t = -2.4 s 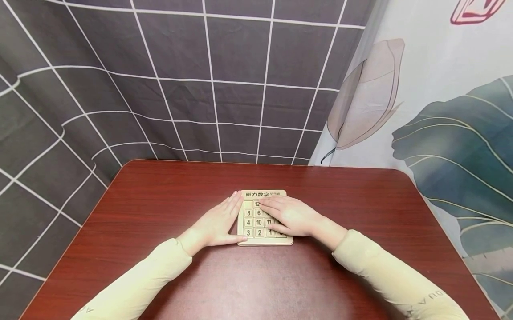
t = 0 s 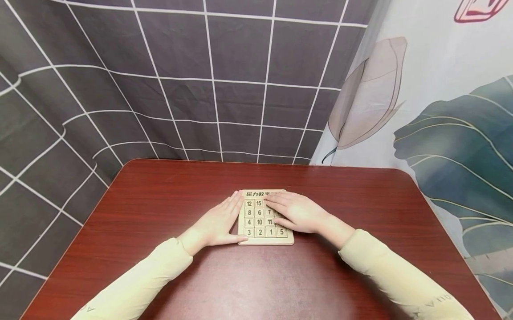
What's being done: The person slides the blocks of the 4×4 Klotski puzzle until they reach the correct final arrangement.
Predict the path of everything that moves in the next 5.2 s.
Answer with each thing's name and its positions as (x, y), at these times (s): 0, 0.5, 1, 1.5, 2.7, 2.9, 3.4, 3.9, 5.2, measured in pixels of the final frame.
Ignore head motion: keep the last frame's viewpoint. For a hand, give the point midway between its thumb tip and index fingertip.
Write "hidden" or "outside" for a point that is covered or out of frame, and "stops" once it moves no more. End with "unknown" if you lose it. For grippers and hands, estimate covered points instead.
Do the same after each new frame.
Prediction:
right hand: (272, 212) (286, 213) (280, 214) (279, 215) (286, 214) (287, 223) (288, 232) (287, 225) (288, 236)

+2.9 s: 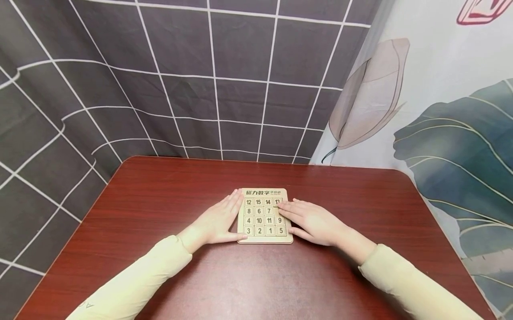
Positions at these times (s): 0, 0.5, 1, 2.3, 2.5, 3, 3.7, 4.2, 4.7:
wooden number tile 2: (260, 231) (260, 231) (260, 231) (260, 231) (260, 231) (260, 231) (260, 231) (262, 231) (270, 231)
right hand: (287, 221) (288, 231) (287, 224) (287, 235) (285, 241) (286, 246) (283, 247) (275, 246) (283, 245)

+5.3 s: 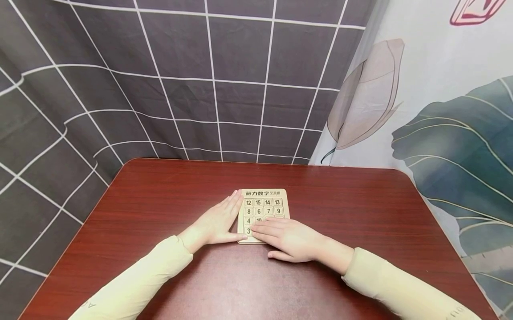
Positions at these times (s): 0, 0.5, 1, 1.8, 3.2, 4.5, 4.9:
wooden number tile 3: (248, 231) (256, 230) stops
wooden number tile 4: (248, 220) (248, 220) (248, 220) (249, 221) (248, 231) stops
right hand: (263, 244) (268, 244) (270, 241) (261, 238) (258, 225) (258, 215) (257, 217)

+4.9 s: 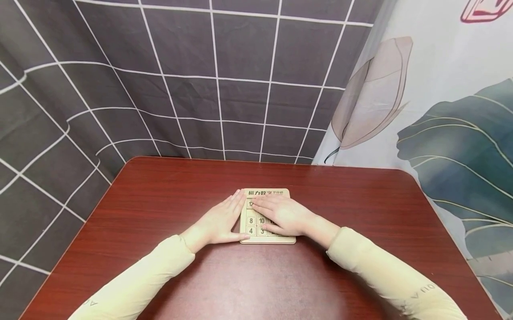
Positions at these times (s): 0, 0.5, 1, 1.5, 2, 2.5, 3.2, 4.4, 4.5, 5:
right hand: (259, 217) (261, 223) (268, 215) (259, 215) (275, 212) (274, 213) (280, 213) (281, 216) (283, 217) (291, 225)

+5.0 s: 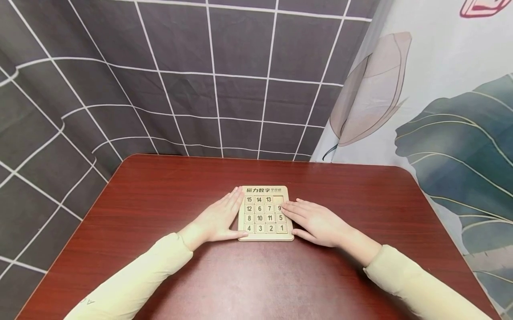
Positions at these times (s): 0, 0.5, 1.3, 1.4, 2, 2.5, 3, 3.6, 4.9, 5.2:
wooden number tile 1: (282, 228) (282, 228) (282, 228) (282, 228) (282, 228) (283, 228) (281, 218) stops
right hand: (289, 222) (288, 213) (288, 229) (288, 228) (288, 220) (292, 241) (291, 233) (282, 243) (274, 243) (281, 243)

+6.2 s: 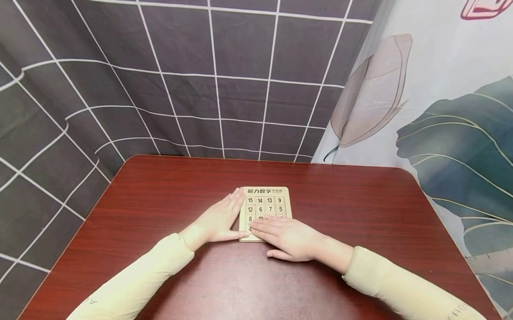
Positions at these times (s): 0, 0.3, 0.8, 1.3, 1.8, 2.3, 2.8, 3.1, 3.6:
wooden number tile 4: (251, 229) (259, 229) stops
right hand: (263, 243) (271, 243) (271, 240) (260, 236) (261, 241) (259, 222) (260, 233) (261, 232) (260, 214)

